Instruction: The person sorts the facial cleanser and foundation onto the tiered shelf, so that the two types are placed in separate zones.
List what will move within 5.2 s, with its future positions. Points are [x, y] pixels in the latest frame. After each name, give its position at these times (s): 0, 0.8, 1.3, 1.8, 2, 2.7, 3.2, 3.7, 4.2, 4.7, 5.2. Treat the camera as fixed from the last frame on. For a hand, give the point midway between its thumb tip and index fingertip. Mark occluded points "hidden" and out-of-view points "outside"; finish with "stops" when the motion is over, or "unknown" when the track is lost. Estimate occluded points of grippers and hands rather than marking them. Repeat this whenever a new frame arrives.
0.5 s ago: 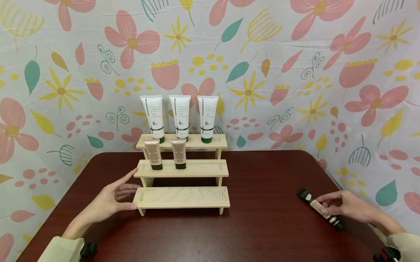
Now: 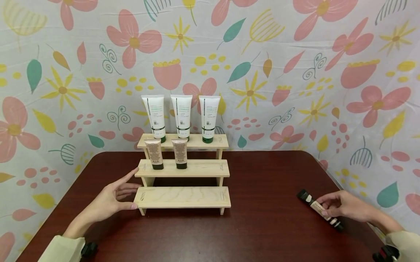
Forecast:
black and beige foundation tube: [320, 210] [317, 211] [303, 203] [285, 193] [280, 191] [258, 176] [244, 166] [232, 154] [216, 149] [209, 148] [207, 149]
right hand: [327, 207] [323, 208] [310, 201] [292, 193] [287, 191] [264, 178] [250, 169] [238, 157] [222, 152] [215, 150] [213, 152]

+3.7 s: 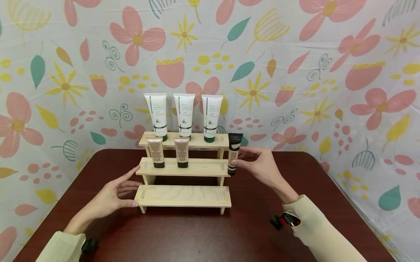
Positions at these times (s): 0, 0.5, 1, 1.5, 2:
black and beige foundation tube: [234, 154] [218, 149] [210, 148] stops
right hand: [240, 157] [224, 152] [217, 150] [215, 151] [215, 153]

